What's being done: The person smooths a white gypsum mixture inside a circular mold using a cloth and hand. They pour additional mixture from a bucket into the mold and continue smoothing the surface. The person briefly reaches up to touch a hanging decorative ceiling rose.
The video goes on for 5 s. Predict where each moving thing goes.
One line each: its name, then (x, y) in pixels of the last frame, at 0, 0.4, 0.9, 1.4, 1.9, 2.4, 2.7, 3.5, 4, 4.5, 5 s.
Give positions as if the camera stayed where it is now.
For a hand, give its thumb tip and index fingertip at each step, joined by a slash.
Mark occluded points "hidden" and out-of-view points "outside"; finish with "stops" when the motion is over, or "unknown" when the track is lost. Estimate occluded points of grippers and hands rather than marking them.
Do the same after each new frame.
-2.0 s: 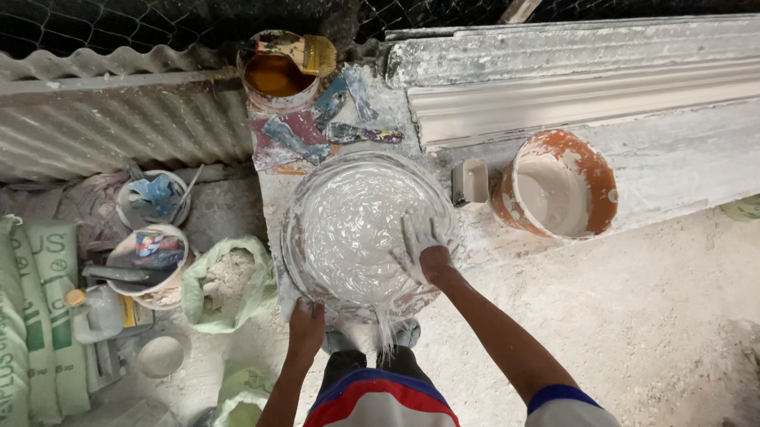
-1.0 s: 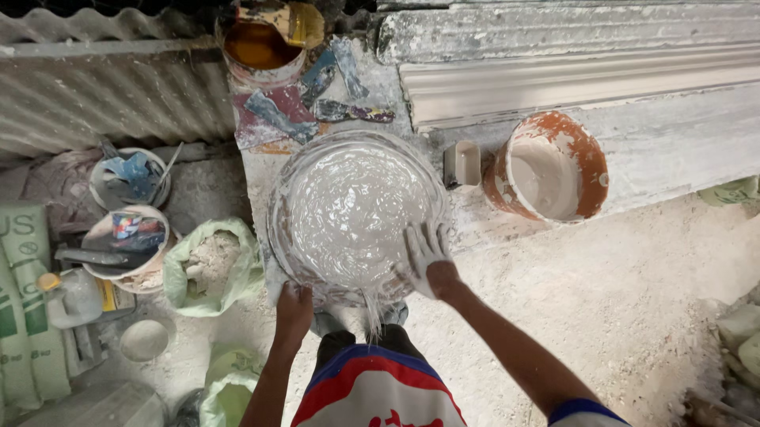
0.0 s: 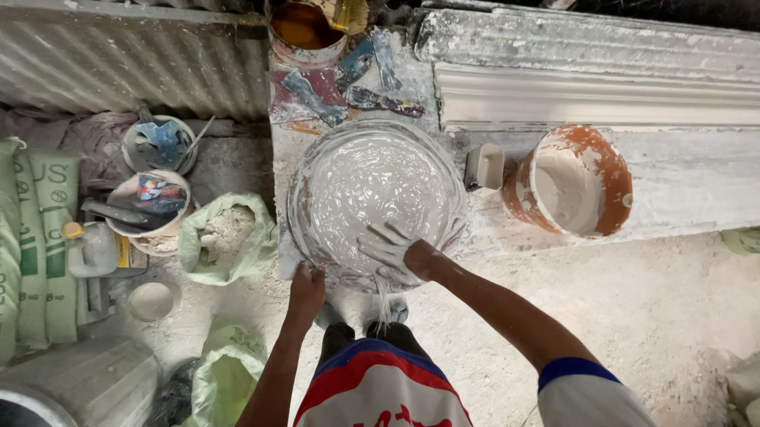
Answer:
circular plaster mold: (376, 204) (376, 204) (376, 204) (376, 204) (376, 204) (376, 203) (369, 204) (379, 165) stops
left hand: (321, 268)/(307, 261) (319, 271)/(306, 265) (321, 270)/(307, 262) (318, 272)/(312, 270) (299, 253)/(300, 250) (297, 231)/(299, 231) (292, 233)/(291, 229) (276, 207)/(248, 200) (550, 244)/(536, 226) (696, 222)/(680, 211) outside
right hand: (379, 269)/(358, 248) (359, 221)/(361, 189) (366, 214)/(378, 184) (399, 172)/(391, 162) (472, 202)/(460, 199) (458, 215)/(454, 224) (446, 227)/(449, 237) (478, 236)/(473, 243) (618, 296)/(601, 290) (741, 274)/(717, 269) outside

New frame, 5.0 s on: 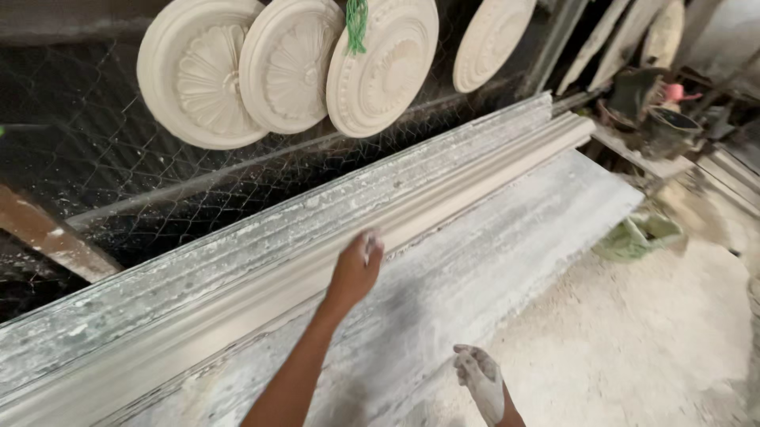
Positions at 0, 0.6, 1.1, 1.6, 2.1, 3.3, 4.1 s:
left hand: (379, 244)/(376, 231) (392, 53)/(374, 61) (380, 53)/(366, 64) (391, 54)/(382, 65) (399, 16)/(394, 28) outside outside
right hand: (466, 352)/(458, 347) (453, 256)/(444, 260) (437, 250)/(429, 255) (435, 251)/(427, 256) (437, 254)/(429, 259) outside outside

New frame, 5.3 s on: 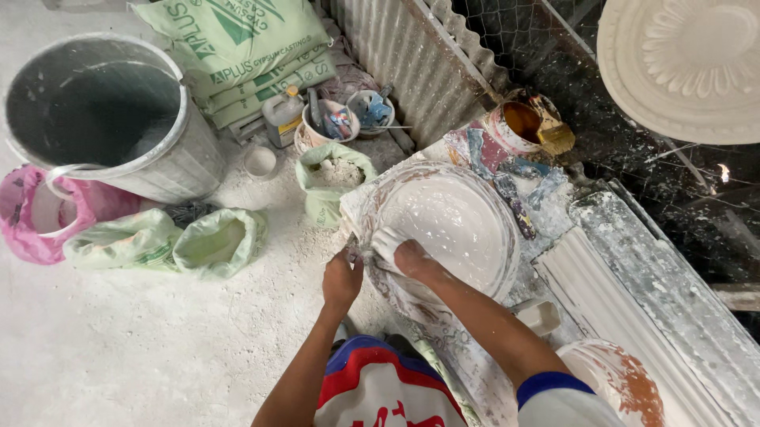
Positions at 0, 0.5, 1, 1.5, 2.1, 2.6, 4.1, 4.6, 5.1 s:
green string loop: (360, 251) (374, 242) (377, 243) (392, 240) (396, 241) hidden hidden (362, 251) (362, 251)
left hand: (360, 259)/(356, 257) (361, 244)/(358, 243) (359, 242)/(356, 233) (364, 246)/(382, 240) (365, 254)/(381, 242) (367, 258)/(383, 243) (362, 246)/(361, 223) (354, 245)/(351, 227) (350, 250)/(346, 238)
right hand: (381, 257)/(376, 244) (399, 249)/(396, 237) (396, 240)/(400, 236) (421, 237)/(422, 232) (476, 232)/(478, 219) (396, 259)/(403, 232) (400, 252)/(415, 233) (401, 258)/(418, 232) (407, 253)/(423, 226)

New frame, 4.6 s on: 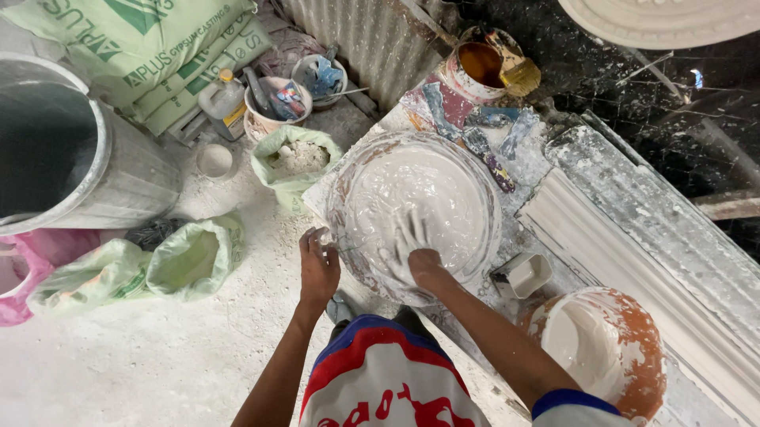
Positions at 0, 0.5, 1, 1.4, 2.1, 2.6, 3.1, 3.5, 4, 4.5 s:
orange plastic bucket: (597, 352) (597, 352) (597, 352) (597, 352) (697, 420) (694, 423) outside outside outside (617, 420)
left hand: (330, 247)/(323, 229) (329, 252)/(321, 239) (302, 248)/(281, 238) (450, 274)/(447, 288) (591, 391)/(555, 352) (589, 407)/(568, 360) (579, 412)/(553, 359) (563, 412)/(549, 359) (529, 390)/(510, 339) (525, 383)/(510, 334)
right hand: (383, 247)/(395, 214) (388, 241)/(398, 208) (427, 251)/(441, 223) (619, 359)/(625, 344) (556, 363)/(547, 343) (553, 361)/(545, 327) (533, 360)/(537, 350) (521, 353)/(523, 337) (532, 372)/(522, 339) (508, 350)/(518, 349)

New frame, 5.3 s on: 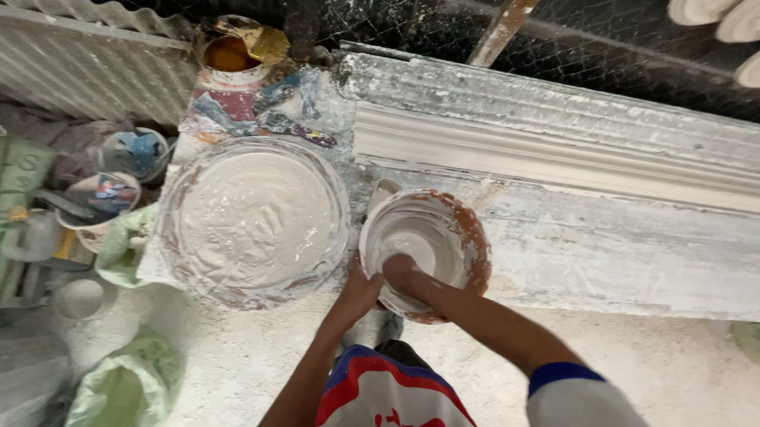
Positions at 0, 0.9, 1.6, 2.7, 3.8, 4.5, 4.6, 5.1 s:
orange plastic bucket: (424, 255) (422, 256) (420, 257) (421, 256) (416, 248) (400, 250) (399, 246) (382, 248)
left hand: (379, 278)/(361, 251) (375, 276)/(357, 255) (374, 276)/(355, 250) (375, 275)/(354, 258) (390, 279)/(370, 275) (374, 285)/(368, 291) (363, 281)/(357, 284) (319, 271)/(318, 265)
right hand: (389, 274)/(386, 263) (410, 282)/(409, 278) (425, 254)/(420, 247) (403, 275)/(404, 272) (463, 223)/(474, 223) (453, 211)/(455, 206) (442, 205)/(445, 200) (435, 205)/(437, 213)

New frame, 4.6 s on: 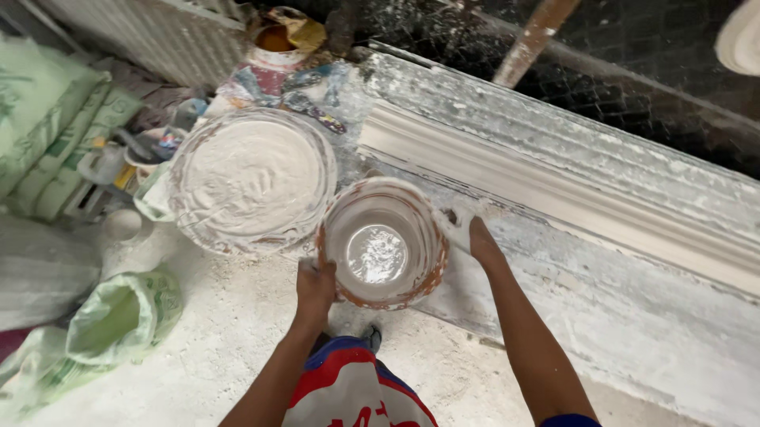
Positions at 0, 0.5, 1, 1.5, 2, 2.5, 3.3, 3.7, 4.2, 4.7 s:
orange plastic bucket: (382, 243) (358, 238) (197, 177) (141, 155) (124, 155) (128, 160) (132, 158) (127, 139) (146, 91) (204, 56)
left hand: (333, 261)/(330, 264) (286, 233)/(289, 228) (92, 158)/(88, 158) (45, 126)/(40, 121) (38, 107)/(36, 82) (67, 128)/(59, 110) (75, 132)/(70, 121) (72, 115)/(67, 105) (97, 70)/(89, 62) (161, 46)/(157, 40)
right hand: (436, 217)/(445, 215) (421, 209)/(425, 220) (283, 179)/(289, 188) (222, 165)/(237, 173) (210, 163)/(222, 160) (214, 166)/(228, 167) (217, 169)/(230, 171) (214, 156)/(226, 158) (228, 121)/(238, 123) (272, 101)/(278, 100)

